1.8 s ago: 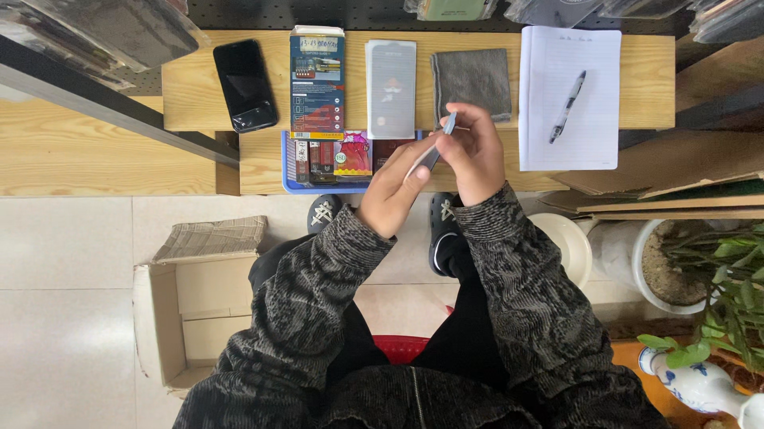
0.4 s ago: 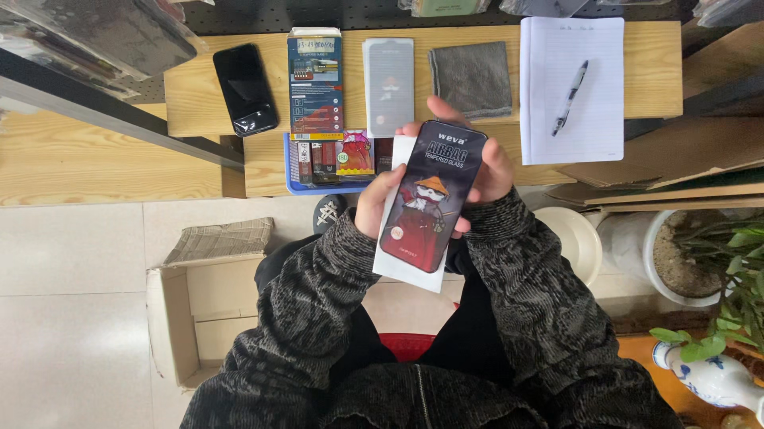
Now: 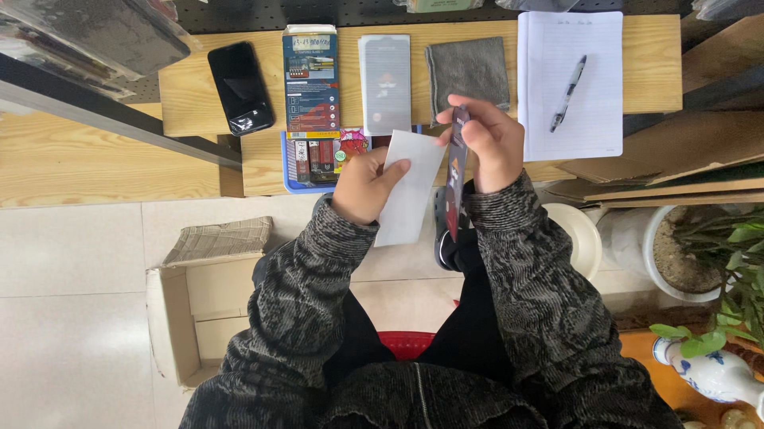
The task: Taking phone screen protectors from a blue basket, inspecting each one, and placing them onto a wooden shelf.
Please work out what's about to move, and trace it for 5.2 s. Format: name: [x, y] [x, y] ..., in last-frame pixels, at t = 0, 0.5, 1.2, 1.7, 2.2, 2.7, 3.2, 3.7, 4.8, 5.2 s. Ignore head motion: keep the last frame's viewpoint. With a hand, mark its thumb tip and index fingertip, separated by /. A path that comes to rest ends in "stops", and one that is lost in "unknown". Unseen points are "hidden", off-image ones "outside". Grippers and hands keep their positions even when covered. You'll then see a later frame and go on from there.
tempered glass screen protector with panda print: [456, 173] [470, 155] [512, 134] [511, 137] [490, 143] [448, 158] [406, 179] [370, 165] [410, 198] [401, 188]
white translucent sleeve: [407, 188] [408, 169] [415, 206] [410, 207] [422, 219] [436, 217] [406, 179] [370, 163] [410, 197] [401, 187]
left hand: [409, 165]/[409, 172] [404, 170]/[393, 180] [421, 203]/[410, 207] [419, 201]/[411, 206] [432, 209]/[427, 216] [438, 190]/[444, 187] [402, 145]/[400, 151] [299, 106]/[330, 107] [401, 149]/[406, 175] [379, 132]/[390, 131]
right hand: [469, 133]/[455, 105] [506, 111]/[480, 83] [584, 87]/[530, 52] [578, 85]/[522, 56] [551, 88]/[492, 66] [493, 102]/[456, 92] [439, 137]/[420, 124] [361, 214]/[361, 215] [410, 150]/[426, 166] [415, 140]/[415, 151]

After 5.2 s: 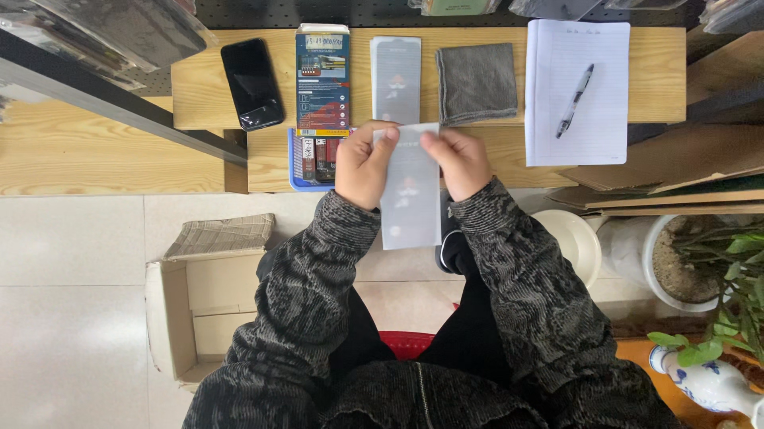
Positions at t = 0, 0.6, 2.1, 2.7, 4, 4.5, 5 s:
tempered glass screen protector with panda print: [409, 187] [352, 151] [324, 87] stops
white translucent sleeve: [409, 186] [352, 151] [324, 87] stops
tempered glass screen protector with panda print: [396, 83] [396, 83] [396, 83] [396, 83] [403, 92] [383, 125] [381, 149]
white translucent sleeve: [396, 83] [396, 83] [396, 83] [396, 83] [403, 92] [383, 125] [381, 149]
left hand: [391, 131]/[402, 130] [288, 99]/[318, 102] [336, 122]/[321, 95] [348, 128]/[323, 87] [376, 119]/[346, 103] [375, 131]/[374, 122] [332, 128]/[426, 131]
right hand: [425, 141]/[424, 152] [382, 195]/[386, 214] [394, 187]/[393, 182] [407, 155]/[418, 157] [438, 150]/[434, 164] [401, 177]/[398, 187] [390, 191]/[393, 207]

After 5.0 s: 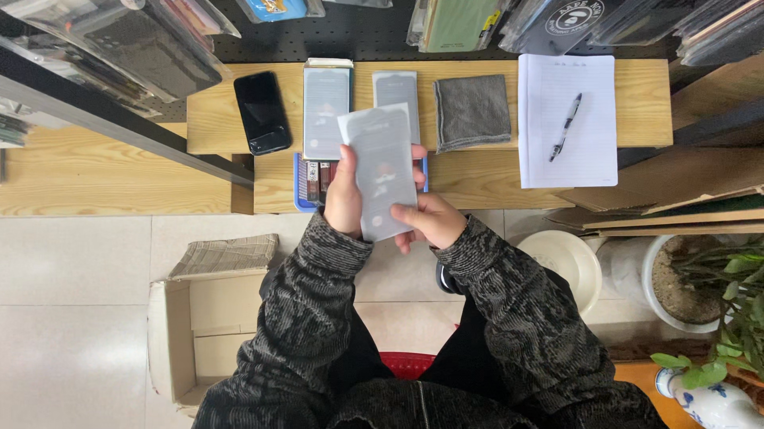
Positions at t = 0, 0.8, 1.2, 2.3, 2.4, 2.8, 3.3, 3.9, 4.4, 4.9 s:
tempered glass screen protector with panda print: [382, 173] [401, 164] [457, 192] [427, 208] [424, 219] [411, 204] [405, 200] [408, 198] [386, 186] [354, 171]
white translucent sleeve: [382, 173] [407, 192] [442, 241] [414, 280] [392, 224] [377, 227] [373, 218] [378, 218] [353, 204] [329, 207]
left hand: [337, 154]/[424, 156] [373, 165]/[425, 159] [420, 206]/[487, 218] [396, 184]/[460, 200] [393, 177]/[462, 196] [375, 168]/[444, 180] [369, 170]/[439, 178] [375, 171]/[427, 158] [348, 150]/[403, 140] [311, 138]/[379, 133]
right hand: [391, 212]/[394, 227] [461, 149]/[431, 150] [528, 163]/[459, 119] [468, 163]/[427, 142] [464, 167]/[422, 147] [454, 154]/[444, 145] [467, 155]/[468, 185] [430, 198]/[428, 141] [399, 250]/[378, 193] [381, 295]/[355, 248]

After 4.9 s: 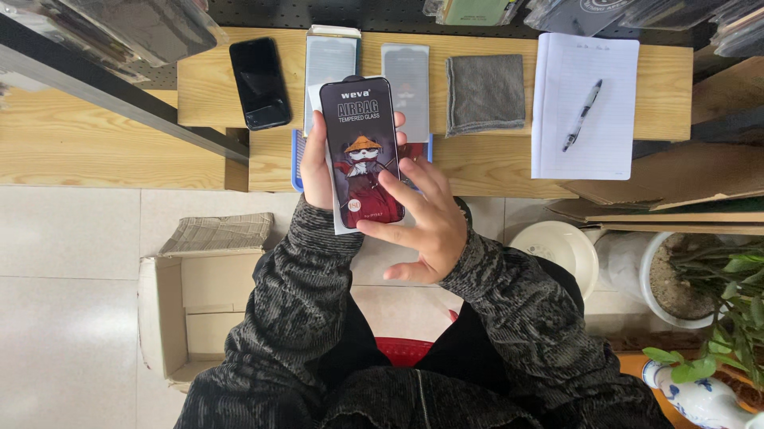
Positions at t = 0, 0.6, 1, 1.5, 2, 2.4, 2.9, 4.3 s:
tempered glass screen protector with panda print: [362, 153] [418, 187] [386, 163] [410, 181] [419, 189] [389, 167] [366, 155] [380, 164]
white translucent sleeve: [333, 191] [388, 181] [352, 181] [377, 188] [397, 183] [359, 177] [339, 197] [348, 179]
left hand: [317, 114]/[391, 113] [396, 151]/[445, 146] [352, 126]/[414, 124] [385, 140]/[436, 138] [405, 147]/[443, 141] [354, 129]/[425, 132] [315, 120]/[394, 113] [344, 123]/[405, 128]
right hand: [386, 287]/[360, 237] [433, 203]/[433, 135] [380, 264]/[360, 208] [429, 202]/[430, 133] [413, 215]/[411, 148] [386, 261]/[365, 198] [376, 287]/[350, 231] [435, 205]/[438, 138]

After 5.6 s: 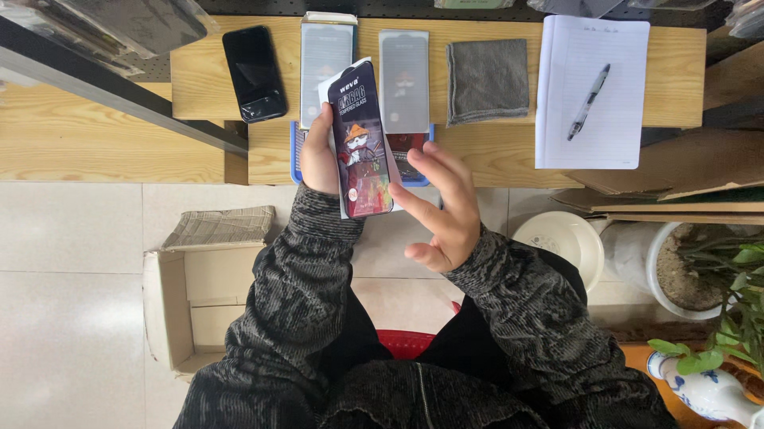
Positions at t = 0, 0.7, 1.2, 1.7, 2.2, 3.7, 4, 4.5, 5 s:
tempered glass screen protector with panda print: [361, 139] [344, 132] [352, 132] [347, 131] [340, 129] [373, 143] [378, 148] [415, 178] [425, 183]
white translucent sleeve: [338, 167] [331, 191] [344, 183] [339, 188] [333, 185] [355, 158] [364, 167] [397, 184] [413, 180]
left hand: [321, 110]/[353, 104] [293, 108]/[354, 77] [295, 111]/[310, 72] [288, 112]/[306, 74] [279, 112]/[297, 73] [347, 107]/[342, 83] [363, 120]/[363, 84] [407, 146]/[423, 101] [449, 197]/[444, 123]
right hand: [410, 265]/[390, 196] [405, 269]/[380, 210] [399, 264]/[378, 210] [412, 241]/[390, 188] [431, 220]/[415, 163] [399, 262]/[377, 218] [402, 266]/[377, 219] [438, 217]/[406, 175] [472, 168]/[458, 121]

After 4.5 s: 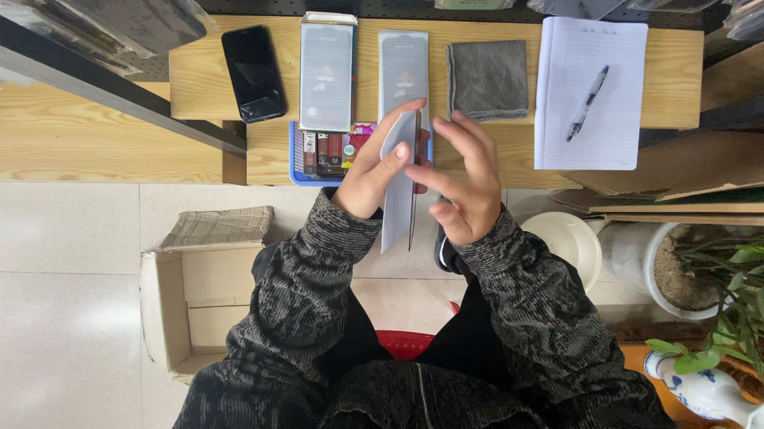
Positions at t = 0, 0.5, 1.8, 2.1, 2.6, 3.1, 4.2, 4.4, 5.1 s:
tempered glass screen protector with panda print: [415, 179] [426, 184] [469, 176] [465, 171] [461, 172] [459, 171] [450, 176] [447, 178] [529, 121]
white translucent sleeve: [398, 185] [414, 180] [375, 137] [400, 151] [401, 159] [401, 159] [399, 156] [402, 156] [418, 147]
left hand: [408, 146]/[423, 101] [450, 197]/[445, 124] [363, 121]/[377, 120] [399, 140]/[399, 154] [425, 145]/[421, 155] [418, 143]/[416, 154] [419, 143]/[421, 153] [410, 142]/[405, 151] [418, 154]/[417, 145]
right hand: [439, 217]/[406, 176] [472, 168]/[459, 122] [535, 141]/[453, 115] [531, 135]/[453, 109] [523, 141]/[448, 112] [515, 137]/[438, 118] [501, 143]/[422, 138] [490, 154]/[427, 137] [619, 117]/[582, 87]

